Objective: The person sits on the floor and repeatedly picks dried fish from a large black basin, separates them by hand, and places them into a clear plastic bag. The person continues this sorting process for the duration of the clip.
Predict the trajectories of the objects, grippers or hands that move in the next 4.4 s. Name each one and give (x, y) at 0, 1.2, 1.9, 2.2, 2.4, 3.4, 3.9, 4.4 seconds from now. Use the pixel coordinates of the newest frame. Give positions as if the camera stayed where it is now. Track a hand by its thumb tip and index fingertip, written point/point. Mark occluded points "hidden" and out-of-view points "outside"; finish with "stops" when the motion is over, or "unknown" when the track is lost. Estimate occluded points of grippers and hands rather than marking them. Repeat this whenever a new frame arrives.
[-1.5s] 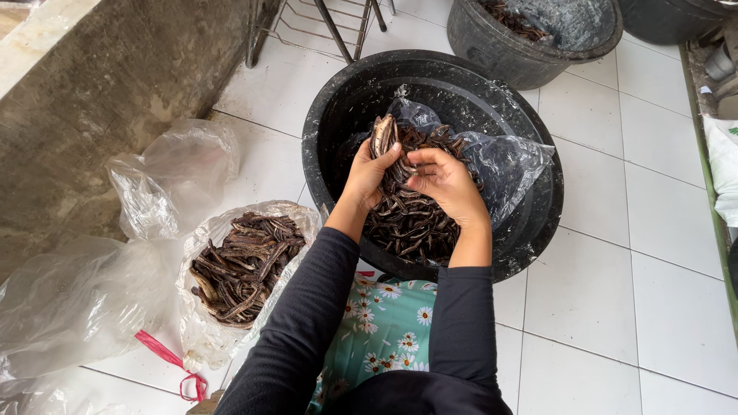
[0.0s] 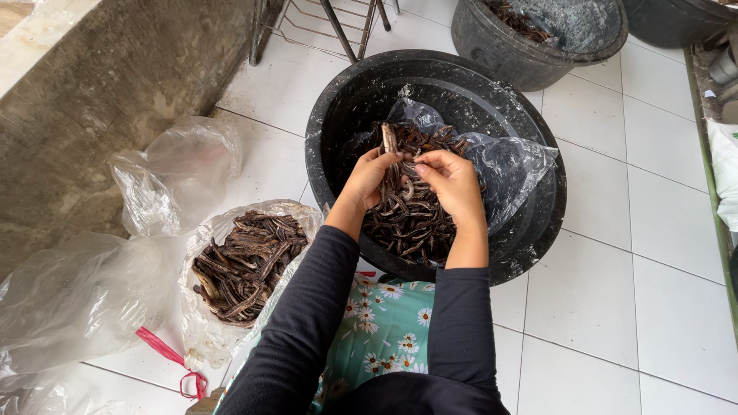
bunch of dried fish: (393, 154) (411, 167) (399, 157) (392, 151) (387, 154) (381, 154) (392, 160) (414, 161)
left hand: (398, 154)/(400, 150) (420, 173)/(421, 168) (402, 158)/(403, 159) (400, 155)/(404, 157) (393, 153)/(399, 156) (400, 164)/(395, 155) (410, 174)/(408, 162) (410, 169)/(407, 155)
right hand: (417, 167)/(416, 163) (488, 151)/(493, 142) (418, 166)/(426, 152) (430, 166)/(438, 153) (442, 153)/(471, 138) (426, 166)/(425, 161) (433, 157)/(438, 150) (432, 159)/(434, 155)

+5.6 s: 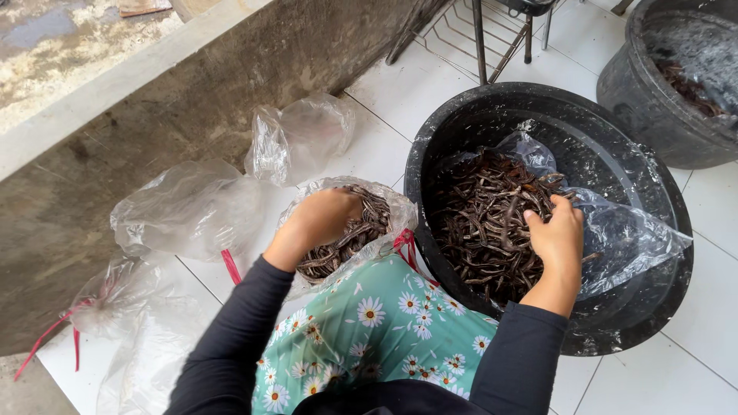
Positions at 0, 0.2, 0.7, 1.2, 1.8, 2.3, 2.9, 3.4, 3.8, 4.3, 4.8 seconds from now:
bunch of dried fish: hidden hidden hidden hidden (416, 168) (574, 195) (552, 176) (546, 170) (539, 166) (555, 175) (571, 185)
left hand: (339, 217)/(356, 215) (349, 216)/(362, 205) (336, 223)/(358, 195) (338, 216)/(347, 199) (412, 178)/(430, 158) (576, 213)/(579, 206) (557, 195)/(559, 187) (557, 188)/(555, 177) (550, 184)/(552, 177) (556, 193)/(557, 187) (563, 202)/(566, 197)
right hand: (526, 213)/(551, 199) (520, 214)/(544, 198) (525, 217)/(544, 204) (521, 224)/(539, 210) (546, 225)/(562, 218) (646, 224)/(630, 216) (579, 212)/(595, 198) (575, 213)/(595, 201) (570, 208)/(584, 198) (620, 208)/(641, 203) (574, 203)/(577, 196)

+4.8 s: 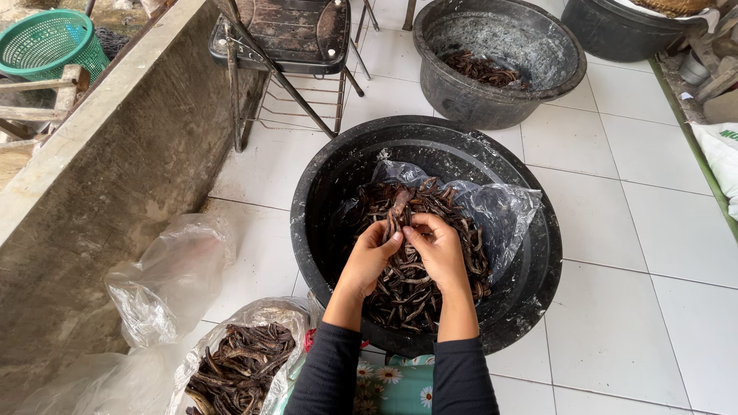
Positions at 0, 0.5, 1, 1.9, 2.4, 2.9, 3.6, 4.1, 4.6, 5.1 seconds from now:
bunch of dried fish: (397, 214) (397, 213) (373, 207) (365, 217) (368, 212) hidden hidden hidden hidden hidden
large bunch of dried fish: hidden hidden hidden hidden hidden hidden hidden hidden (214, 371) (120, 376)
left hand: (398, 231)/(401, 223) (398, 233)/(401, 219) (383, 222)/(388, 218) (364, 215)/(370, 209) (372, 217)/(381, 212) (377, 227)/(363, 207) (215, 394)/(220, 371) outside/(205, 385) outside/(194, 407) outside/(135, 387)
right hand: (406, 229)/(406, 220) (401, 229)/(403, 219) (433, 219)/(444, 202) (428, 216)/(430, 208) (427, 214)/(429, 207) (412, 213)/(418, 216) (363, 251)/(369, 233) (231, 405)/(216, 397) (222, 393)/(213, 376) outside/(200, 379)

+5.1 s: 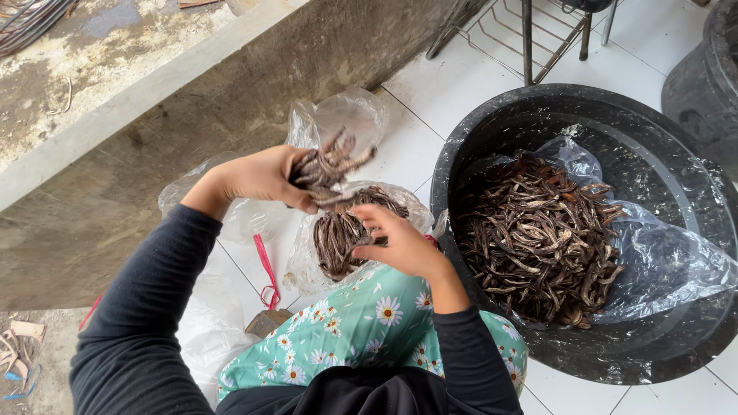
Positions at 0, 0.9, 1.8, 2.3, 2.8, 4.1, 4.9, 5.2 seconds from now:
large bunch of dried fish: (324, 171) (599, 151) (601, 184) (586, 159) (588, 158) (554, 134) (605, 179) (603, 183)
left hand: (313, 212)/(326, 186) (632, 172)/(627, 158) (599, 227)/(598, 191) (602, 203)/(592, 171) (602, 185)/(599, 182) (581, 156)/(572, 145) (605, 208)/(599, 191) (593, 212)/(575, 193)
right hand: (357, 253)/(357, 213) (661, 213)/(661, 217) (632, 203)/(638, 197) (657, 209)/(690, 206) (613, 204)/(630, 199) (637, 205)/(666, 191) (637, 190)/(665, 179) (637, 193)/(676, 180)

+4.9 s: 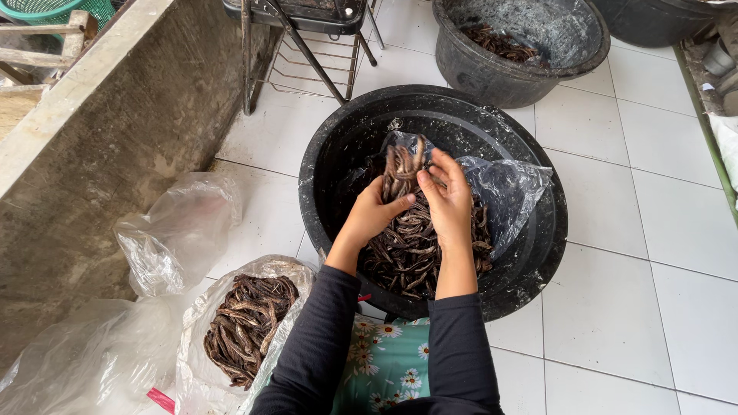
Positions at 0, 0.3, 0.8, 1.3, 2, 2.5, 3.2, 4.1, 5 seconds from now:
large bunch of dried fish: (400, 173) (401, 176) (394, 175) (400, 178) (391, 177) (392, 177) (400, 182) (369, 170) (382, 165)
left hand: (412, 195)/(403, 182) (408, 201)/(390, 193) (397, 197)/(377, 195) (409, 206)/(391, 192) (400, 204)/(378, 198) (390, 174)/(400, 184) (413, 207)/(400, 192) (373, 164)/(384, 168) (357, 161)/(397, 166)
right hand: (421, 172)/(433, 154) (422, 175)/(437, 153) (429, 173)/(439, 169) (396, 185)/(416, 159) (432, 167)/(440, 159) (415, 174)/(425, 168) (416, 174)/(423, 165) (418, 172)/(425, 169) (384, 189)/(390, 178)

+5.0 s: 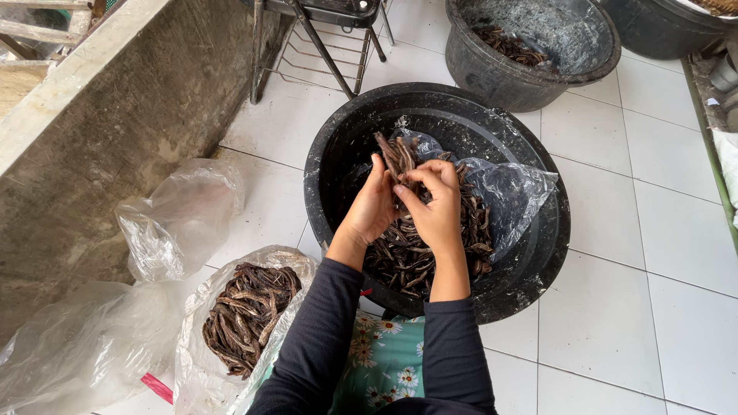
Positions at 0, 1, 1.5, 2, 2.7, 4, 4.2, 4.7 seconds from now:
large bunch of dried fish: (397, 163) (400, 174) (393, 175) (346, 162) (380, 168) (400, 180) (394, 175) (384, 175)
left hand: (372, 158)/(411, 165) (398, 170)/(411, 171) (408, 182)/(408, 170) (366, 155)/(363, 154) (394, 179)/(395, 166) (408, 195)/(407, 183) (398, 178)/(398, 171) (394, 170)/(390, 168)
right hand: (397, 187)/(405, 177) (412, 180)/(416, 176) (436, 171)/(439, 171) (429, 173)/(436, 164) (422, 172)/(446, 144) (437, 171)/(454, 153) (423, 173)/(427, 171) (421, 181)/(423, 179)

